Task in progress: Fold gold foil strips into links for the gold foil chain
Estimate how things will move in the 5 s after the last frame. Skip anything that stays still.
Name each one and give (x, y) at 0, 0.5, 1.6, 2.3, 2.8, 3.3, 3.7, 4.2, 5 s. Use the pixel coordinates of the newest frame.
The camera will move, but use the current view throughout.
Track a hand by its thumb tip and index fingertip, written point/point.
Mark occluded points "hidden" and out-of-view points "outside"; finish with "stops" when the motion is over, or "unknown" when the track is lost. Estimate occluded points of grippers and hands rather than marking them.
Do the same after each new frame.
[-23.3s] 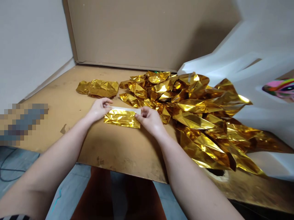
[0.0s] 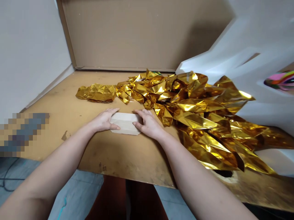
gold foil sheet with white backing: (125, 123) (125, 122) (128, 129) (127, 127) (126, 126) (116, 128) (115, 132) (122, 115) (126, 112)
left hand: (119, 129)/(120, 109) (116, 122)/(119, 109) (126, 137)/(130, 127) (120, 131)/(123, 126) (119, 124)/(117, 126) (118, 125)/(114, 121) (118, 130)/(125, 129) (121, 124)/(124, 125) (121, 124)/(121, 113)
right hand: (133, 121)/(130, 110) (134, 121)/(131, 113) (132, 130)/(129, 126) (137, 127)/(133, 128) (136, 127)/(136, 131) (124, 142)/(120, 140) (127, 129)/(119, 123) (129, 127)/(127, 127) (130, 126)/(129, 125)

